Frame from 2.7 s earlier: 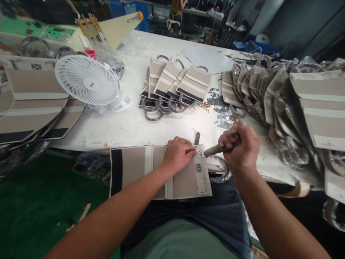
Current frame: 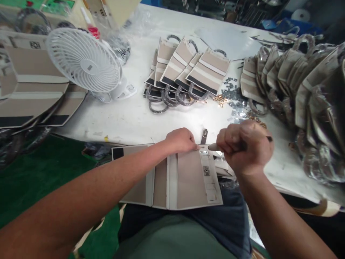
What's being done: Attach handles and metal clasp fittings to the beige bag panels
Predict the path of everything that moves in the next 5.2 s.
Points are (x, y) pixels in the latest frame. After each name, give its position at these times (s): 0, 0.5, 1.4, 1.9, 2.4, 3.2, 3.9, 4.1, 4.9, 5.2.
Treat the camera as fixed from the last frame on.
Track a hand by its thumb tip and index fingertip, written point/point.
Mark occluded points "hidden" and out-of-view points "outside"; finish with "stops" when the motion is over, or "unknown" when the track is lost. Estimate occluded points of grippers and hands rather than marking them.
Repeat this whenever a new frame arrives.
beige and burgundy bag panel with handles: (166, 177) (167, 178) (165, 170) (164, 170) (163, 168) (163, 171) hidden hidden (210, 226) (197, 183)
tape-wrapped metal hand tool: (225, 147) (223, 150) (237, 175) (229, 171) (215, 176) (229, 180) hidden hidden (339, 205) (253, 164)
left hand: (199, 148)/(192, 148) (205, 213)/(209, 174) (190, 201)/(210, 179) stops
right hand: (227, 129)/(230, 146) (215, 135)/(220, 150) (254, 156)/(250, 169) (250, 155)/(246, 167) (202, 164)/(209, 179) (228, 168)/(230, 183) unknown

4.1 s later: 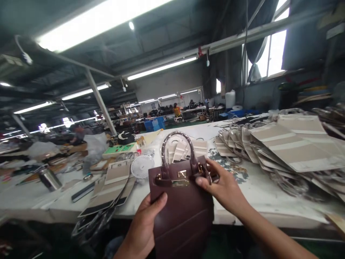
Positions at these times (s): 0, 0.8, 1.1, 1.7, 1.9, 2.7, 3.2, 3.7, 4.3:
beige and burgundy bag panel with handles: (182, 205) (208, 211) (210, 213) (207, 213) (203, 209) (203, 213) (205, 213) (215, 219) (220, 225)
tape-wrapped metal hand tool: (213, 177) (233, 181) (229, 187) (226, 196) (211, 202) hidden hidden hidden hidden
left hand: (167, 194)/(169, 183) (187, 183)/(187, 183) (192, 195)/(190, 186) (200, 195)/(194, 192) (199, 195)/(195, 193) (201, 197)/(205, 195) (205, 206)/(213, 201) (213, 215)/(219, 205) (216, 222)/(222, 215)
right hand: (199, 177)/(201, 162) (220, 177)/(227, 188) (218, 185)/(226, 193) (214, 195)/(221, 205) (206, 201)/(202, 196) (212, 199)/(218, 204) (218, 202)/(224, 212) (227, 203)/(236, 215) (233, 205)/(243, 223)

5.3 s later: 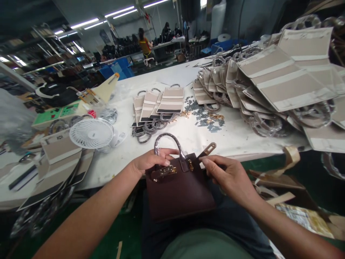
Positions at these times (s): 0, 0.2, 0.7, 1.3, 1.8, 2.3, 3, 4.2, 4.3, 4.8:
beige and burgundy bag panel with handles: (180, 189) (181, 191) (179, 206) (178, 202) (184, 185) (186, 172) (186, 169) stops
tape-wrapped metal hand tool: hidden hidden hidden hidden (210, 153) (201, 145) (176, 134) (172, 142) stops
left hand: (170, 164)/(182, 154) (176, 169)/(187, 159) (180, 197)/(193, 172) (174, 185)/(187, 169) (174, 159)/(177, 152) (175, 165)/(173, 155) (177, 162)/(173, 159) (178, 161)/(176, 156) stops
right hand: (203, 160)/(203, 171) (196, 167)/(199, 169) (197, 172)/(205, 184) (199, 174)/(206, 191) (195, 152)/(197, 150) (191, 146)/(193, 146) (166, 114)/(171, 118) (158, 130)/(164, 133) stops

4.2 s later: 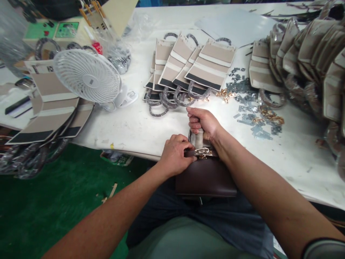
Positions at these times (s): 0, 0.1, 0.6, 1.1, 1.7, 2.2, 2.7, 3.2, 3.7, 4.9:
beige and burgundy bag panel with handles: (205, 173) (205, 174) (205, 174) (205, 174) (205, 171) (204, 173) (204, 175) (204, 172) (202, 174) outside
tape-wrapped metal hand tool: (198, 134) (198, 134) (198, 135) (197, 135) (220, 137) (200, 133) (198, 136) (214, 130) hidden hidden
left hand: (195, 159)/(194, 151) (195, 159)/(194, 151) (195, 159)/(194, 152) (195, 160)/(194, 152) (195, 159)/(195, 151) (195, 159)/(195, 151) (196, 159)/(195, 152) (194, 159)/(194, 152) (191, 158)/(185, 160) unknown
right hand: (186, 108)/(191, 115) (186, 108)/(191, 115) (184, 110)/(190, 117) (183, 109)/(190, 117) (216, 101)/(217, 114) (189, 106)/(195, 116) (185, 110)/(193, 117) (221, 89)/(224, 106) (215, 162)/(215, 154) unknown

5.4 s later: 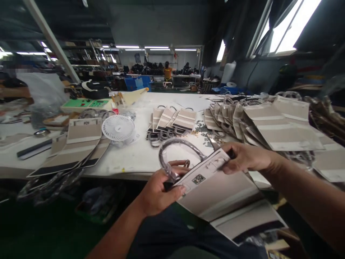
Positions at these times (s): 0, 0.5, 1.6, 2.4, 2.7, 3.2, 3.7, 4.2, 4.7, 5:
beige and burgundy bag panel with handles: (229, 201) (212, 194) (212, 180) (210, 179) (207, 180) (207, 185) (210, 184) (216, 187) (218, 186) (214, 186)
tape-wrapped metal hand tool: hidden hidden (192, 160) (185, 164) (180, 158) (176, 162) (185, 163) (200, 168) (194, 169) (194, 172)
left hand: (186, 192)/(191, 175) (186, 195)/(188, 188) (186, 177)/(188, 182) (187, 176)/(187, 178) (185, 176)/(186, 179) (185, 178)/(186, 179) (184, 177)/(186, 182) (186, 176)/(187, 180) (185, 177)/(187, 163) (185, 176)/(186, 162)
right hand: (226, 176)/(220, 173) (203, 173)/(201, 177) (197, 151)/(198, 158) (186, 154)/(191, 166) (174, 152)/(182, 163) (168, 157)/(178, 165) (184, 155)/(190, 167) (196, 168)/(194, 166) (193, 166)/(193, 169) (192, 168)/(192, 169)

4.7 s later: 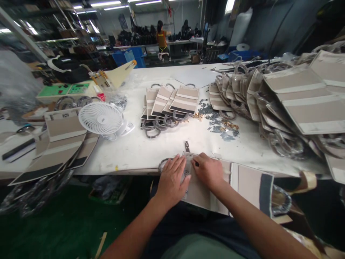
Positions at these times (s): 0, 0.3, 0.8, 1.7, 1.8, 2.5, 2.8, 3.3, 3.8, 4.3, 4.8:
beige and burgundy bag panel with handles: (226, 186) (221, 184) (219, 182) (215, 187) (215, 187) (213, 188) (211, 187) (209, 189) (210, 189) (213, 191) (214, 188)
tape-wrapped metal hand tool: (196, 163) (196, 167) (194, 169) (208, 150) (209, 151) (205, 149) (207, 149) (190, 152) (191, 155) (194, 155) (195, 162)
left hand: (186, 177)/(188, 160) (186, 172)/(187, 156) (185, 170)/(188, 156) (183, 165)/(186, 157) (184, 165)/(186, 158) (184, 166)/(186, 159) (184, 166)/(186, 159) (183, 166)/(184, 160) (184, 166)/(184, 158) (185, 161)/(186, 155) (184, 160)/(186, 156)
right hand: (195, 161)/(195, 163) (194, 163)/(194, 163) (193, 163)/(191, 161) (205, 154)/(206, 154) (205, 155)/(206, 155) (206, 156)/(206, 158) (206, 154)/(207, 156) (186, 160)/(185, 160) (189, 158)/(187, 159) (189, 159)/(190, 159) (191, 162)/(191, 162)

